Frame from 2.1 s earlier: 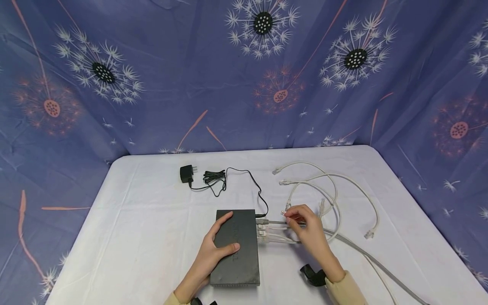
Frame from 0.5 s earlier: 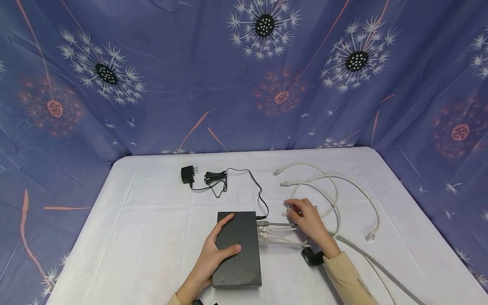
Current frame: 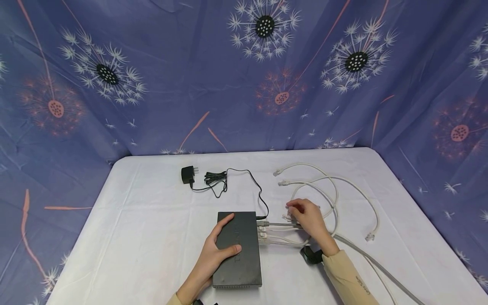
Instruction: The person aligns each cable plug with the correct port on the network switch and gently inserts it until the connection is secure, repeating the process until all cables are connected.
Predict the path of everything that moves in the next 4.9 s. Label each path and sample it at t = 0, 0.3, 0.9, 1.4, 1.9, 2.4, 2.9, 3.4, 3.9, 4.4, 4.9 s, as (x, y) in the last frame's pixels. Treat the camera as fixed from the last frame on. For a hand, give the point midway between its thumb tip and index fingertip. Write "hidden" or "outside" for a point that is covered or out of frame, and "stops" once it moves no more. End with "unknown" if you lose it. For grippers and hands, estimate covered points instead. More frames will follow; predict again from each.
white ethernet cable: (340, 178) (341, 178) (340, 179) (340, 181) (340, 187) (341, 198) (343, 205) (345, 211) stops
right hand: (294, 208) (296, 207) (297, 206) (296, 205) (294, 207) (288, 214) (287, 219) (288, 228) (280, 239) (278, 243) (278, 243)

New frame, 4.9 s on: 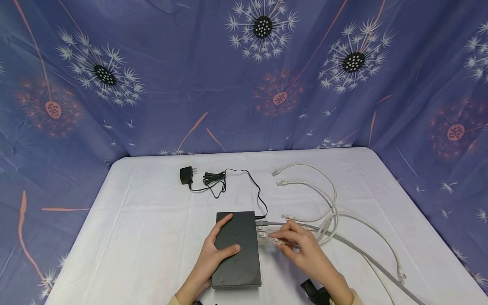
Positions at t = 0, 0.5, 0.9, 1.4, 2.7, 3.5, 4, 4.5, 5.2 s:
right hand: (276, 242) (280, 251) (276, 254) (273, 256) (267, 255) (267, 256) (265, 256) (275, 237) (292, 221)

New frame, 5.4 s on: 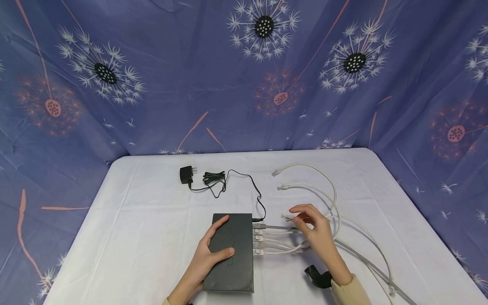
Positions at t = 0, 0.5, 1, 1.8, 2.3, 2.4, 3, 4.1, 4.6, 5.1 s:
white ethernet cable: (335, 193) (335, 193) (335, 193) (335, 193) (335, 193) (335, 193) (333, 192) (329, 194) (327, 197) (326, 201)

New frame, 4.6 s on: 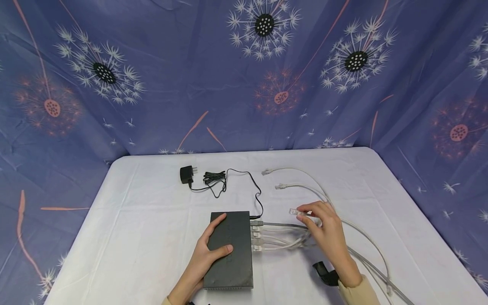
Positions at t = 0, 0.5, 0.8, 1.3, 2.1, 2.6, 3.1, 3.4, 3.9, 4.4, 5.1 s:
dark gray network switch: (230, 249) (228, 247) (228, 245) (227, 242) (227, 238) stops
white ethernet cable: (328, 197) (327, 201) (328, 204) (330, 208) (331, 212) (332, 212) (332, 211) stops
left hand: (234, 230) (232, 228) (230, 226) (230, 223) (229, 218) stops
right hand: (302, 214) (300, 219) (298, 223) (288, 237) (278, 250) (274, 250) (270, 250) (268, 248) (266, 246) stops

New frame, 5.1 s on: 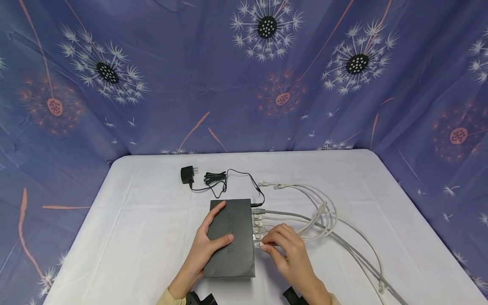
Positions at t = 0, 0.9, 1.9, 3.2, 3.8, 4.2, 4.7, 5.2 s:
dark gray network switch: (230, 238) (232, 227) (233, 226) (237, 227) (239, 227) (239, 229) (241, 236) (241, 243)
white ethernet cable: (335, 210) (337, 206) (336, 203) (331, 191) stops
left hand: (234, 218) (235, 207) (236, 206) (236, 209) (238, 209) (236, 211) (225, 217) (224, 227)
right hand: (265, 247) (264, 234) (263, 232) (280, 234) (267, 244) (267, 244) (271, 247) (274, 247)

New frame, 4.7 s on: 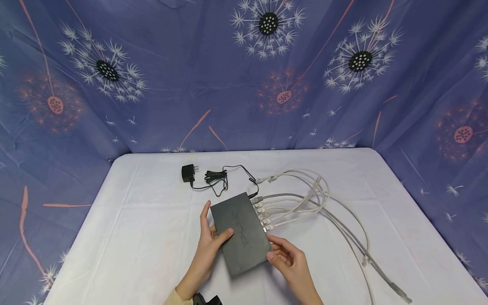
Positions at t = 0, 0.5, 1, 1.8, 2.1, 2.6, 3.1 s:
dark gray network switch: (241, 235) (242, 242) (246, 245) (252, 248) (253, 248) stops
left hand: (225, 215) (225, 226) (226, 235) (232, 247) (232, 251) stops
right hand: (271, 246) (274, 246) (279, 242) stops

